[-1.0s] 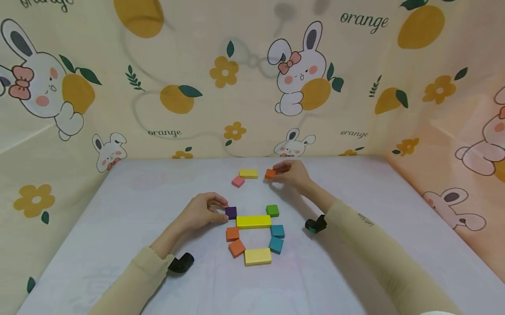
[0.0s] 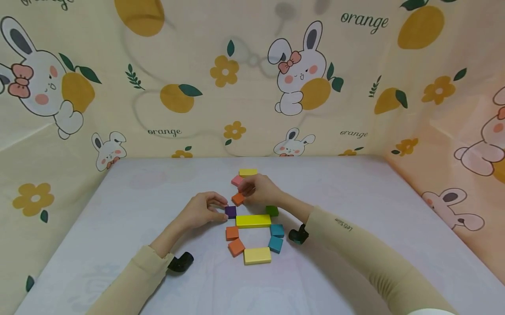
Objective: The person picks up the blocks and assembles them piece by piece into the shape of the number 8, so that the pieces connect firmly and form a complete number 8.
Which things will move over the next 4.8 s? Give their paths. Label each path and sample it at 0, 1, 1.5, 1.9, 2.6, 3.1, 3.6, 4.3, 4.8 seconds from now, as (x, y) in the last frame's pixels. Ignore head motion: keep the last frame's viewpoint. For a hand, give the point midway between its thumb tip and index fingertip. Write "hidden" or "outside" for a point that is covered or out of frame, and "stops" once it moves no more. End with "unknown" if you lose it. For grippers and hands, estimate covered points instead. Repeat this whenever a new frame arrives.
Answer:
pink square block: (237, 181) (237, 181) (237, 181) (237, 181) (237, 181) (238, 181) (239, 185) (243, 184) (257, 181)
right hand: (245, 196) (241, 198) (241, 199) (242, 196) (246, 177) (244, 178) (245, 181) (249, 181) (264, 179)

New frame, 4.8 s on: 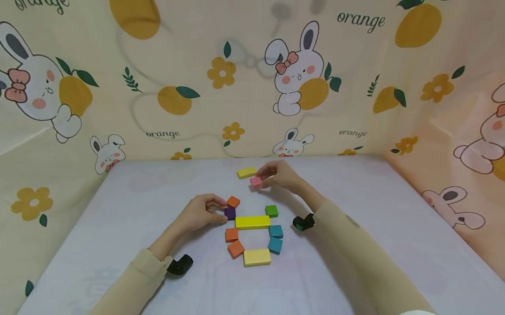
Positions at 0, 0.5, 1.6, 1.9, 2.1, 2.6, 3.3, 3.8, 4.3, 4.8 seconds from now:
pink square block: (256, 182) (261, 184) (267, 199) stops
right hand: (263, 180) (268, 182) (274, 196) stops

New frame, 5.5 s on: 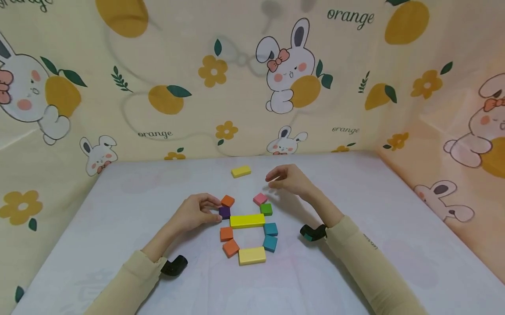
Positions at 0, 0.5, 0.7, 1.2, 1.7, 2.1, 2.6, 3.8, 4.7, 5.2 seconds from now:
short yellow rectangular block: (241, 171) (241, 171) (241, 171) (241, 171) (240, 171) (240, 172) (247, 173) (242, 190) (243, 194) (243, 195)
right hand: (272, 182) (259, 165) (252, 166) (251, 169) (251, 169) (252, 171) (258, 172) (252, 188) stops

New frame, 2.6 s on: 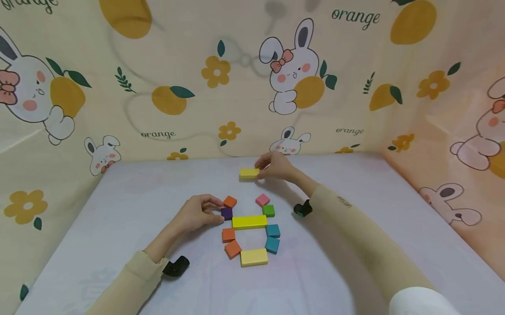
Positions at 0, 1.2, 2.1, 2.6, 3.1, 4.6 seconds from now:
short yellow rectangular block: (249, 174) (244, 191) (245, 195) stops
right hand: (260, 173) (254, 189) (255, 191) (255, 191) (255, 191) (268, 197)

